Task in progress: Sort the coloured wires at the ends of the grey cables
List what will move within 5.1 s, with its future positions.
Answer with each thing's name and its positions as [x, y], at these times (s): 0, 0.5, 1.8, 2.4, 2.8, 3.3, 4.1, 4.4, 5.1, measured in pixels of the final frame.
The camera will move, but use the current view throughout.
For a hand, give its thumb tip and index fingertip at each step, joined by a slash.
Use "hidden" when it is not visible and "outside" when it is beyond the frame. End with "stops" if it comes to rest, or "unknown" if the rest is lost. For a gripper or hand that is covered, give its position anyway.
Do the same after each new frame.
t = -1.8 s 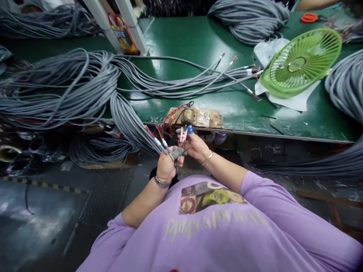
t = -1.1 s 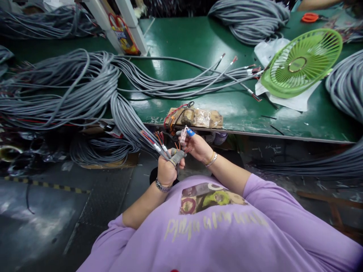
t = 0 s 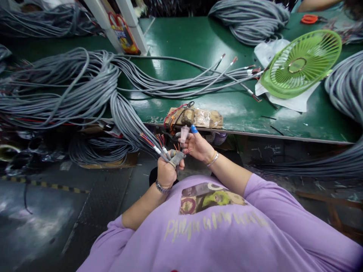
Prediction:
right hand: [192, 123]/[180, 136] [182, 151]/[184, 150] [180, 152]/[183, 153] [183, 149]/[185, 151] [189, 124]/[182, 137] [187, 122]/[181, 133] [187, 127]/[182, 136] [188, 123]/[181, 135] [190, 123]/[179, 133]

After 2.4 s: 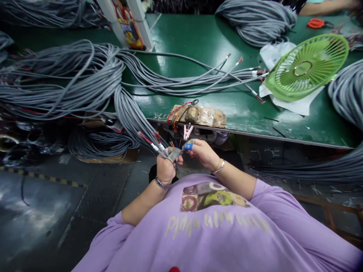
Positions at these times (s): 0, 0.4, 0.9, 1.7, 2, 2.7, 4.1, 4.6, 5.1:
left hand: [179, 149]/[179, 155] [183, 146]/[182, 153] [186, 145]/[184, 151] [184, 145]/[183, 150] [185, 145]/[183, 151] [182, 148]/[181, 153] [181, 148]/[181, 154] [194, 159]/[191, 165] [188, 153]/[188, 159]
right hand: [185, 146]/[187, 148] [192, 122]/[185, 135] [190, 119]/[184, 130] [191, 125]/[185, 133] [191, 121]/[183, 133] [193, 121]/[182, 130] [193, 124]/[184, 137] [187, 152]/[190, 153] [188, 150]/[191, 150]

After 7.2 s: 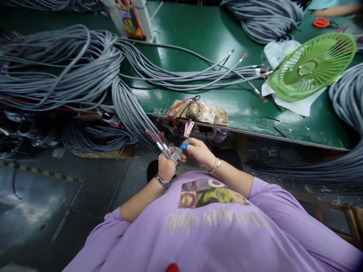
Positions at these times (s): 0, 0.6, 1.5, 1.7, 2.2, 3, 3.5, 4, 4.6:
left hand: [180, 149]/[180, 155] [179, 146]/[179, 150] [187, 144]/[185, 149] [184, 146]/[183, 150] [185, 141]/[183, 147] [183, 145]/[183, 151] [185, 142]/[184, 148] [184, 144]/[183, 148] [192, 155]/[188, 160]
right hand: [180, 146]/[185, 147] [196, 125]/[189, 137] [195, 118]/[185, 129] [192, 119]/[184, 129] [194, 118]/[182, 128] [189, 123]/[184, 129] [194, 117]/[181, 128] [196, 118]/[183, 129] [183, 149]/[187, 150]

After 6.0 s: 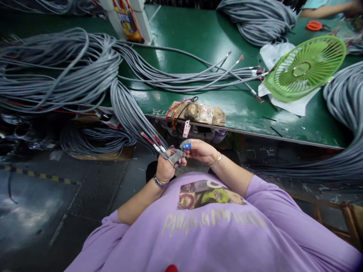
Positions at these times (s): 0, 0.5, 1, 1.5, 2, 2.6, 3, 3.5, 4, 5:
left hand: [182, 152]/[182, 158] [182, 152]/[182, 157] [186, 141]/[185, 145] [187, 143]/[186, 148] [184, 145]/[184, 149] [186, 142]/[184, 147] [183, 144]/[182, 148] [179, 141]/[179, 144] [181, 142]/[181, 145] [185, 151]/[184, 158]
right hand: [183, 147]/[184, 147] [188, 137]/[188, 138] [193, 122]/[193, 132] [191, 118]/[181, 128] [187, 126]/[185, 132] [191, 118]/[183, 129] [195, 118]/[183, 129] [190, 120]/[184, 131] [190, 116]/[183, 127] [180, 146]/[186, 147]

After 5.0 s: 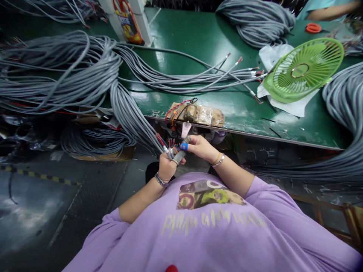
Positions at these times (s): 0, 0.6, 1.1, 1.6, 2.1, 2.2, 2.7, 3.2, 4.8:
bunch of grey cables with coloured wire ends: [131, 116] [130, 117] [130, 117] [130, 118] [129, 119] [130, 121] [131, 127] [131, 133] [127, 123]
left hand: [184, 152]/[183, 159] [177, 146]/[178, 150] [183, 143]/[183, 146] [184, 144]/[183, 148] [179, 149]/[179, 154] [182, 149]/[182, 152] [165, 154]/[171, 151] [152, 162]/[159, 162] [170, 175]/[172, 178]
right hand: [179, 147]/[185, 148] [191, 124]/[187, 135] [190, 120]/[186, 132] [192, 118]/[182, 129] [199, 126]/[193, 135] [199, 129]/[196, 137] [212, 140]/[211, 146] [206, 145]/[206, 150] [167, 167]/[168, 166]

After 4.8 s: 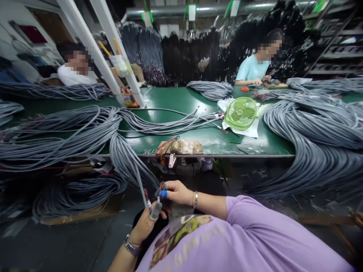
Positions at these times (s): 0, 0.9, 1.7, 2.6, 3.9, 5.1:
bunch of grey cables with coloured wire ends: [126, 160] [143, 157] [128, 166] [125, 161] [128, 159] [130, 158]
left hand: [164, 206]/[167, 212] [194, 187]/[194, 177] [168, 195]/[171, 189] [165, 181]/[166, 186] [166, 185]/[165, 193] [171, 175]/[169, 180]
right hand: [160, 195]/[161, 197] [207, 173]/[206, 173] [181, 189]/[182, 190] [167, 186]/[174, 189] [168, 182]/[171, 184] [175, 152]/[169, 161]

